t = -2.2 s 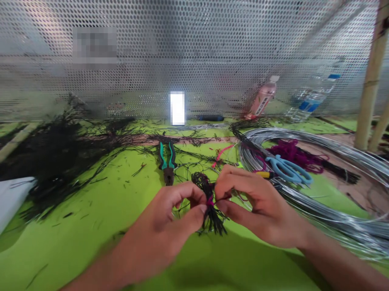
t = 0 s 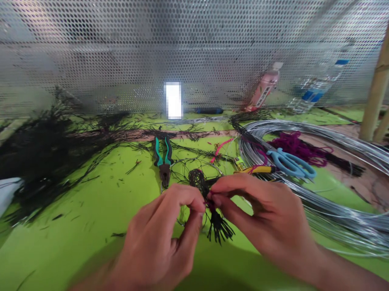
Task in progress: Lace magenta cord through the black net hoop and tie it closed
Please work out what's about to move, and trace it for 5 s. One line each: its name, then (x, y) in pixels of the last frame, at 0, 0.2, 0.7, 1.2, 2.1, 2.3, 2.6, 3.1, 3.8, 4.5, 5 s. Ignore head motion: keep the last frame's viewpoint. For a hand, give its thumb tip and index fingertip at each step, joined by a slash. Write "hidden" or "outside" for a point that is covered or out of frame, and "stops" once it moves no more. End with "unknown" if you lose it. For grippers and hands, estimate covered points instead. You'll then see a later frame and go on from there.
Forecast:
black net bundle tied with magenta cord: (208, 205) (206, 205) (206, 206) (205, 208) (216, 213) (211, 219) (206, 221) (202, 212) (215, 228) (208, 206) (207, 196)
left hand: (189, 207)/(200, 211) (191, 206)/(200, 210) (188, 204)/(199, 210) (196, 200)/(200, 203) (203, 209)/(217, 216) (201, 210)/(211, 218) (193, 211)/(205, 222) (188, 211)/(203, 224) (210, 225)/(215, 219) (206, 204)/(211, 210) (206, 200)/(209, 208)
right hand: (217, 197)/(212, 200) (215, 199)/(208, 202) (213, 202)/(208, 206) (213, 208)/(201, 210) (225, 207)/(220, 218) (222, 211)/(214, 226) (217, 213)/(207, 226) (212, 237)/(198, 225) (212, 225)/(215, 230) (223, 218)/(218, 231) (222, 201)/(217, 208)

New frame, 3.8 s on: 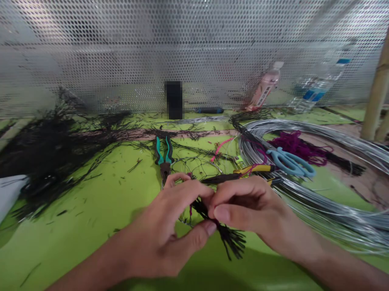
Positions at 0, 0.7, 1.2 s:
black net bundle tied with magenta cord: (214, 221) (207, 202) (206, 192)
left hand: (209, 219)/(214, 213) (206, 200)/(210, 205) (206, 195)/(208, 204)
right hand: (211, 218)/(213, 223) (222, 212)/(217, 225) (221, 197)/(215, 203)

